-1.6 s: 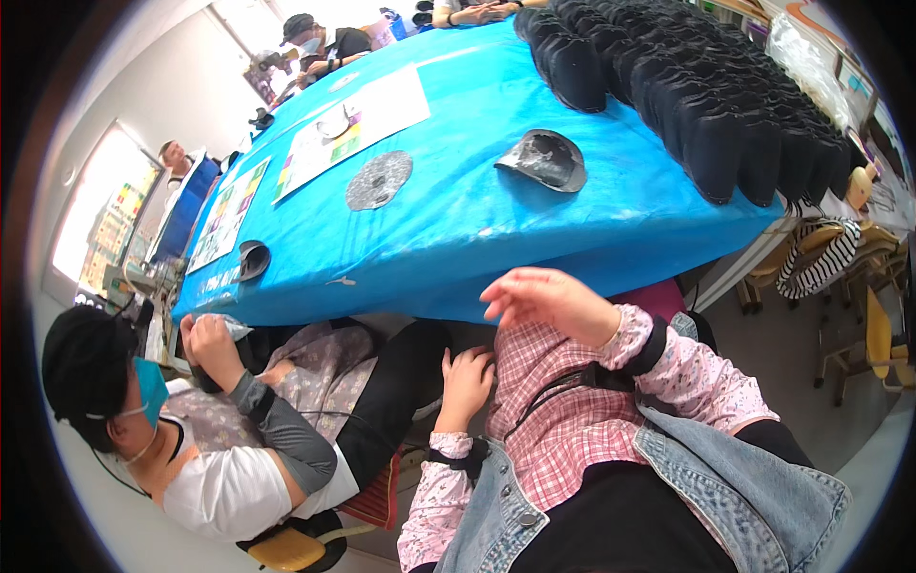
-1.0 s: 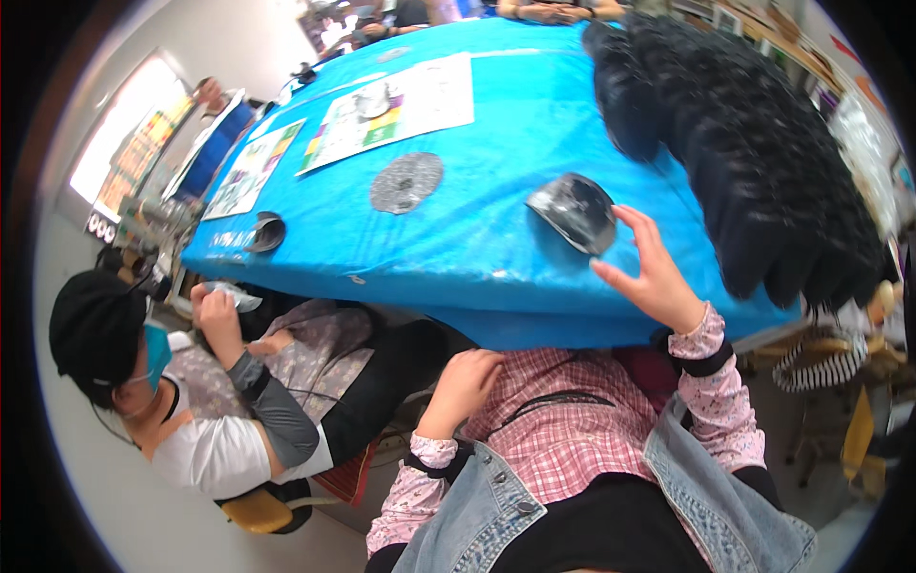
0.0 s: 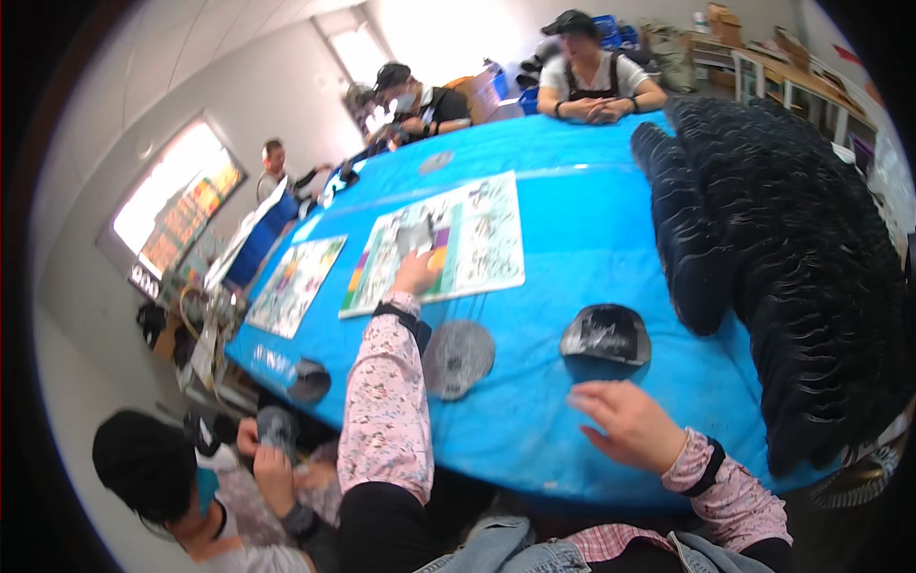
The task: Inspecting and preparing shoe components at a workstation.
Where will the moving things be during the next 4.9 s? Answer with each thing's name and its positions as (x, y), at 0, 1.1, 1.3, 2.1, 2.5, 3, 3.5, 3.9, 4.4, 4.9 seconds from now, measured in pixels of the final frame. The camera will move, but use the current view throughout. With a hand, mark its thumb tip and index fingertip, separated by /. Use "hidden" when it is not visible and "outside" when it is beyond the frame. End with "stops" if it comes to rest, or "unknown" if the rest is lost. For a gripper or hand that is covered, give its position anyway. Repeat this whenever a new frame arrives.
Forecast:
black heel piece with grey lining and white tab: (415, 236) (612, 400) (621, 429) (616, 519) stops
round black piece with loop and speckled grey backing: (458, 360) (458, 360) (458, 360) (457, 352) (541, 408) (592, 432) (569, 429) (558, 461) (567, 435) (590, 459)
left hand: (440, 270)/(433, 251) (602, 524)/(627, 482) (490, 429)/(502, 386) (442, 382)/(436, 347) (508, 405)/(479, 343) (527, 421)/(528, 344) (508, 435)/(526, 380) (543, 463)/(542, 406) (467, 439)/(516, 404) (568, 436)/(559, 403)
right hand: (587, 431)/(574, 403) (630, 374)/(583, 361) (658, 382)/(588, 364) (601, 419)/(602, 377) (609, 432)/(615, 364) (639, 394)/(642, 363) (631, 416)/(622, 369) (606, 430)/(600, 375) (609, 425)/(595, 374) (590, 476)/(595, 387)

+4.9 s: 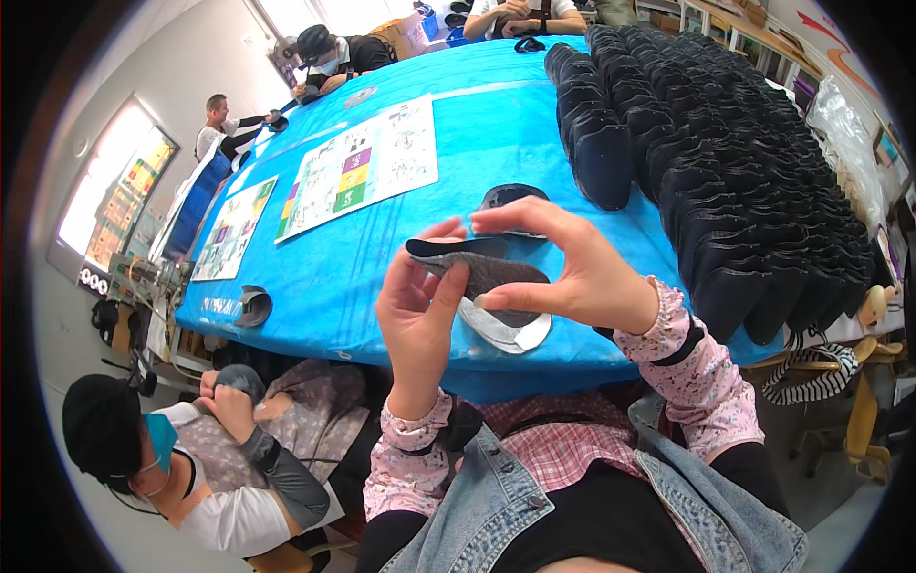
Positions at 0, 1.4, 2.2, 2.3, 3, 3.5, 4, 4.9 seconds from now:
black heel piece with grey lining and white tab: (508, 328) (508, 328) (482, 269) (479, 266) (506, 250) (550, 271) (675, 276) (691, 279)
round black piece with loop and speckled grey backing: (484, 272) (539, 232) (540, 283) (547, 277) (592, 278) (643, 247) (684, 221) (714, 222)
left hand: (467, 266)/(454, 237) (499, 299)/(459, 209) (463, 275)/(503, 246) (458, 271)/(498, 239) (452, 229)/(504, 215) (519, 275)/(540, 225) (686, 328)/(628, 195) unknown
right hand: (494, 303)/(484, 218) (561, 217)/(572, 207) (575, 250)/(552, 254) (583, 242)/(561, 246) (629, 269)/(634, 256) (668, 214)/(650, 209) (679, 232)/(661, 227) (694, 254)/(688, 242)

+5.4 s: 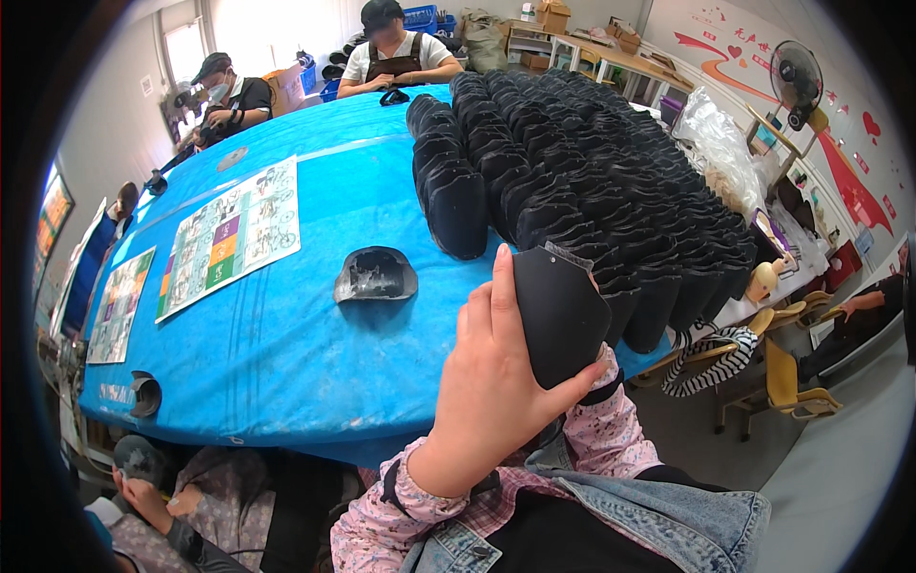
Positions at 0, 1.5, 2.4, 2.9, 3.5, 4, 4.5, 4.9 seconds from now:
black heel piece with grey lining and white tab: (558, 315) (559, 320) (547, 321) (360, 362) (318, 385) (379, 393) (324, 375) (330, 382)
round black piece with loop and speckled grey backing: (570, 256) (565, 259) (561, 264) (366, 377) (344, 403) (359, 376) (299, 313) (302, 339)
left hand: (592, 366)/(496, 247) (594, 377)/(496, 250) (582, 377)/(479, 254) (420, 395)/(306, 340) (309, 419)/(291, 388) (331, 381)/(331, 377) (310, 388)/(320, 374) (310, 397)/(331, 382)
right hand: (551, 288)/(543, 280) (550, 297)/(541, 286) (542, 305)/(533, 293) (400, 366)/(380, 360) (339, 388)/(332, 387) (330, 369)/(341, 352) (340, 311)/(318, 298) (320, 367)/(297, 353)

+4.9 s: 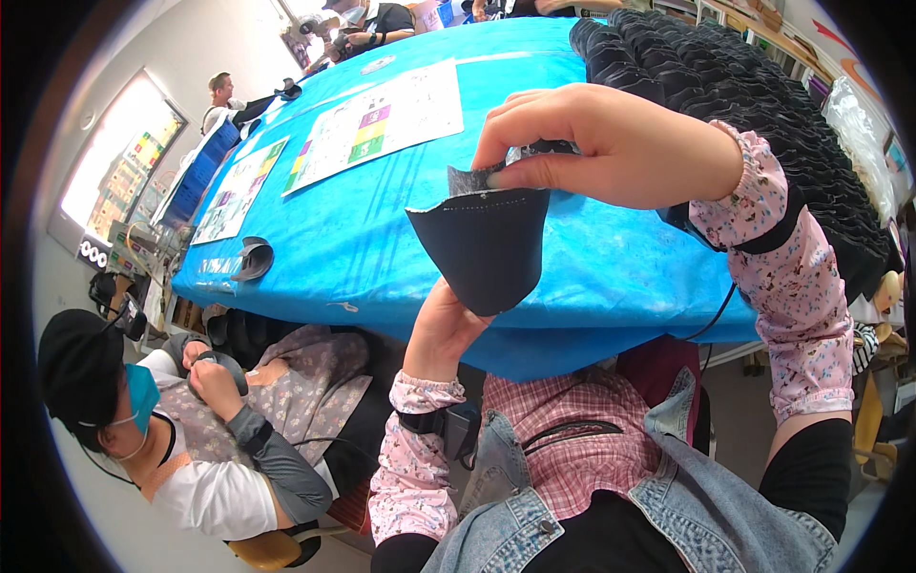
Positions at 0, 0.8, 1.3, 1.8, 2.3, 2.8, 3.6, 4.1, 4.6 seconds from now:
black heel piece with grey lining and white tab: (484, 251) (479, 261) (524, 298) (519, 288) (516, 261) (545, 352) (553, 394) (557, 397) (551, 191)
round black piece with loop and speckled grey backing: (477, 180) (498, 201) (522, 274) (522, 324) (533, 313) (536, 291) (560, 328) (552, 330) (524, 245)
left hand: (458, 262)/(485, 251) (454, 267)/(481, 248) (458, 283)/(457, 263) (486, 299)/(486, 270) (503, 272)/(477, 240) (474, 271)/(484, 254) (513, 296)/(531, 276) (526, 315)/(511, 310) (443, 254)/(424, 220)
right hand: (514, 182)/(489, 164) (541, 235)/(552, 198) (607, 282)/(582, 278) (556, 302)/(563, 271) (546, 273)/(555, 245) (597, 256)/(578, 243) (578, 295)/(577, 283) (592, 292)/(603, 297) (575, 251)/(560, 217)

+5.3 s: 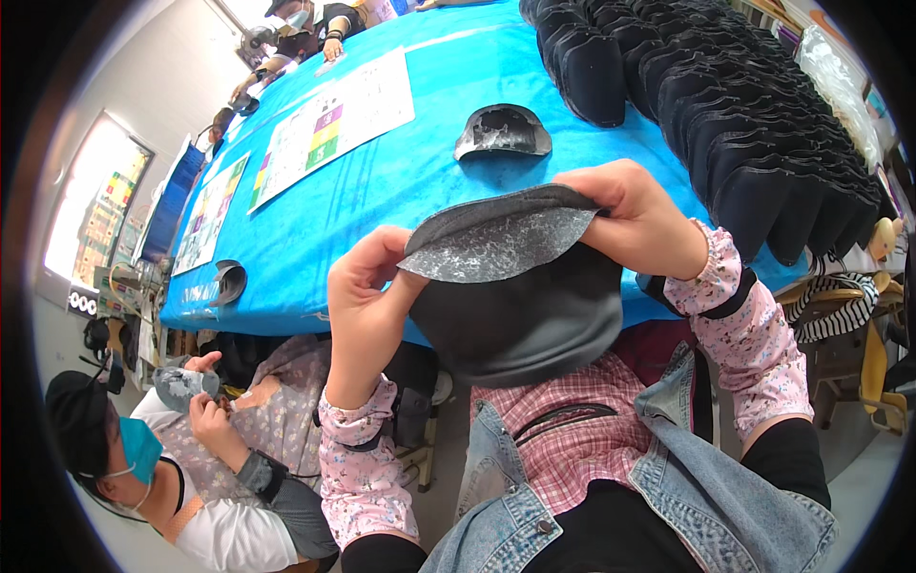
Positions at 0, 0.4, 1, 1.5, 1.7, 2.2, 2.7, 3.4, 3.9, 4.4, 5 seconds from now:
black heel piece with grey lining and white tab: (497, 212) (505, 293) (522, 440) (509, 342) (466, 308) (462, 303) (521, 346) (545, 209) stops
round black piece with loop and speckled grey backing: (515, 307) (514, 332) (518, 364) (510, 328) (468, 289) (467, 277) (538, 342) (550, 207) stops
dark grey piece with white glue patches: (186, 387) (186, 387) (186, 387) (186, 387) (186, 387) (186, 387) (186, 387) (186, 387) (290, 331) (279, 389) (262, 397)
left hand: (432, 258)/(425, 244) (447, 269)/(441, 250) (472, 294)/(452, 305) (477, 289)/(519, 267) (425, 267)/(478, 231) (400, 296)/(442, 238) (460, 304)/(524, 306) (363, 334)/(336, 307) (381, 333)/(375, 318) (391, 346)/(374, 324) (364, 369)/(358, 370)
right hand: (549, 224)/(539, 214) (553, 255)/(517, 234) (521, 288)/(551, 285) (509, 264)/(499, 229) (501, 362)/(481, 258) (466, 399)/(454, 248) (529, 303)/(532, 281) (631, 155)/(624, 130) (438, 339)/(433, 327) (394, 329)/(384, 321) (402, 362)/(382, 358)

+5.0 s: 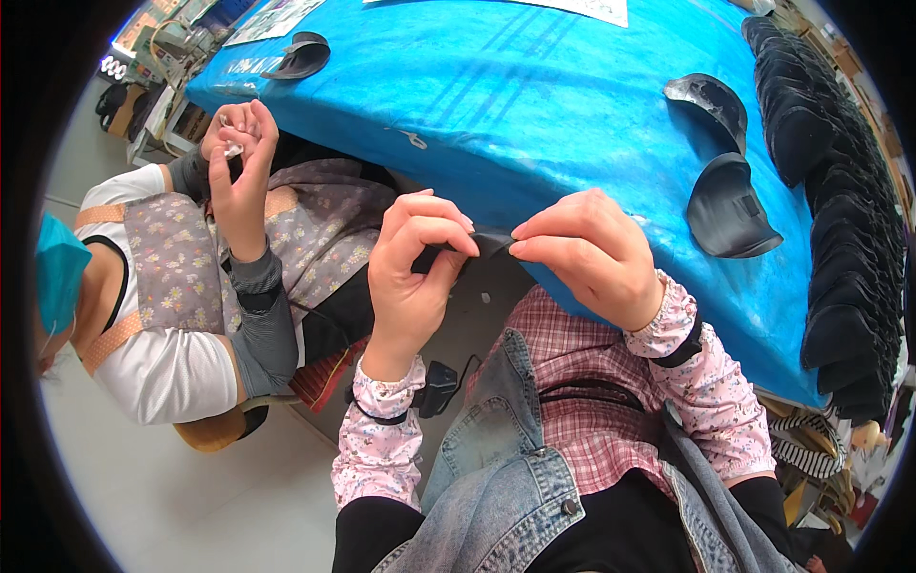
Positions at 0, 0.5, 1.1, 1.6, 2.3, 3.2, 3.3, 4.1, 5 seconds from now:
dark grey piece with white glue patches: (487, 245) (510, 287) (570, 313) (673, 384) (604, 133) (512, 116) (496, 100) hidden (478, 115)
left hand: (468, 240)/(469, 239) (500, 278)/(492, 268) (507, 286)/(493, 280) (563, 289)/(557, 286) (539, 51)/(544, 67) (484, 82)/(472, 76) (485, 84)/(474, 76) (346, 62)/(325, 50) (360, 101)/(339, 91)
right hand: (539, 262)/(526, 246) (514, 264)/(522, 252) (541, 249)/(523, 267) (577, 282)/(585, 281) (808, 286)/(813, 245) unknown

